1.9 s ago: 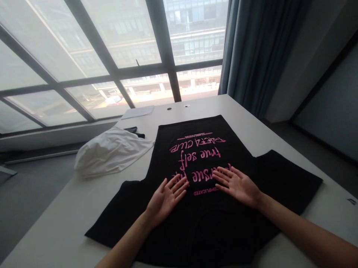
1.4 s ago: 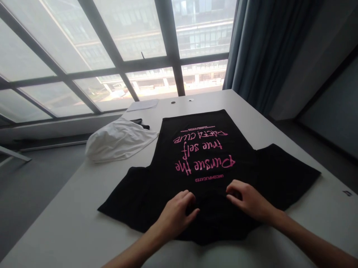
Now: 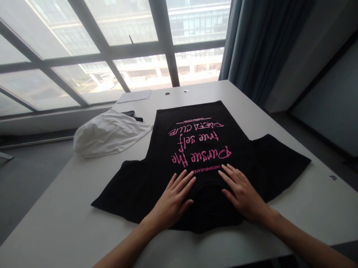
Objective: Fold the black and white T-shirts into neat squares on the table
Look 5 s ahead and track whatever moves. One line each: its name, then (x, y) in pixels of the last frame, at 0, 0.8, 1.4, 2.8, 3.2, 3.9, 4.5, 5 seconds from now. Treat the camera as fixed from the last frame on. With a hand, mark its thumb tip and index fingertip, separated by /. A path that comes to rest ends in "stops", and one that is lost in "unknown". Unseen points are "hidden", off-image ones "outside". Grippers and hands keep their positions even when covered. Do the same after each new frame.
left hand: (192, 202)/(198, 183) (195, 181)/(198, 165) (195, 180)/(199, 164) (198, 178)/(203, 166) stops
right hand: (224, 192)/(217, 176) (220, 164)/(216, 151) (222, 165)/(218, 152) (253, 136)/(243, 136) (246, 138)/(236, 140) (232, 149)/(223, 153) (259, 135)/(245, 134) (259, 136)/(248, 133)

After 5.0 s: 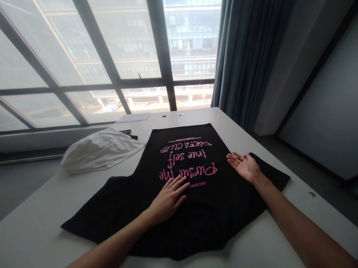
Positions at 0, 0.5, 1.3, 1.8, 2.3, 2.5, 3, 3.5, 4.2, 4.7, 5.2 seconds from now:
right hand: (243, 154)/(233, 151) (216, 167)/(207, 172) (225, 156)/(217, 155) (240, 153)/(231, 150) (207, 150)/(200, 150) (232, 148)/(225, 147) (224, 151)/(218, 150) (231, 156)/(227, 150) (227, 158)/(224, 154) (237, 156)/(236, 151) (242, 153)/(241, 151)

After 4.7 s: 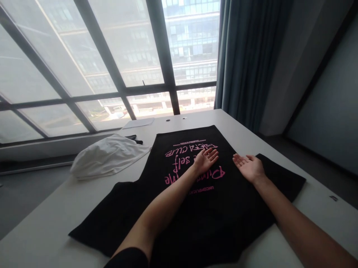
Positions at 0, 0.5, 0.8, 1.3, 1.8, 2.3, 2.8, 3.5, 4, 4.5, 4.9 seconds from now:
left hand: (206, 148)/(212, 147) (209, 149)/(214, 147) (211, 149)/(216, 148) (212, 149)/(216, 148) (214, 149)/(222, 148) (230, 156)/(237, 161) (231, 168)/(233, 162) (229, 166)/(230, 158) (242, 182)/(244, 172) stops
right hand: (246, 157)/(244, 152) (250, 154)/(250, 152) (277, 156)/(276, 154) (280, 167)/(285, 170) (278, 160)/(276, 158) (241, 171)/(235, 162) (250, 155)/(245, 153) (238, 159)/(236, 155) (246, 153)/(241, 153) (249, 152)/(244, 152) (239, 164)/(236, 154)

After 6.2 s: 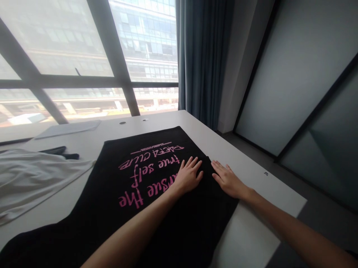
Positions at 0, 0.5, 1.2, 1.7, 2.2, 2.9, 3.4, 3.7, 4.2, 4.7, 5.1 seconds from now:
left hand: (203, 173)/(202, 162) (203, 175)/(201, 162) (234, 232)/(231, 219) (219, 190)/(223, 188) (209, 185)/(206, 170) (197, 171)/(194, 159) (198, 173)/(196, 161) unknown
right hand: (211, 174)/(208, 162) (203, 165)/(201, 156) (203, 164)/(201, 156) (204, 162)/(201, 154) (205, 164)/(203, 155) (205, 164)/(203, 154) (203, 166)/(202, 157) (204, 166)/(203, 157) (202, 167)/(202, 157) (203, 167)/(202, 155) (201, 169)/(200, 157)

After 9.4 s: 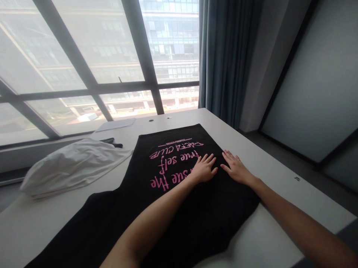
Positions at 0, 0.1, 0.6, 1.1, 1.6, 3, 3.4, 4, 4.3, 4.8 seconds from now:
right hand: (221, 164)/(221, 153) (221, 164)/(220, 153) (222, 161)/(222, 151) (238, 148)/(226, 151) (235, 174)/(233, 186) (243, 146)/(229, 148) (238, 149)/(225, 154) (214, 152)/(205, 160) (167, 169)/(166, 174) (129, 177)/(134, 182)

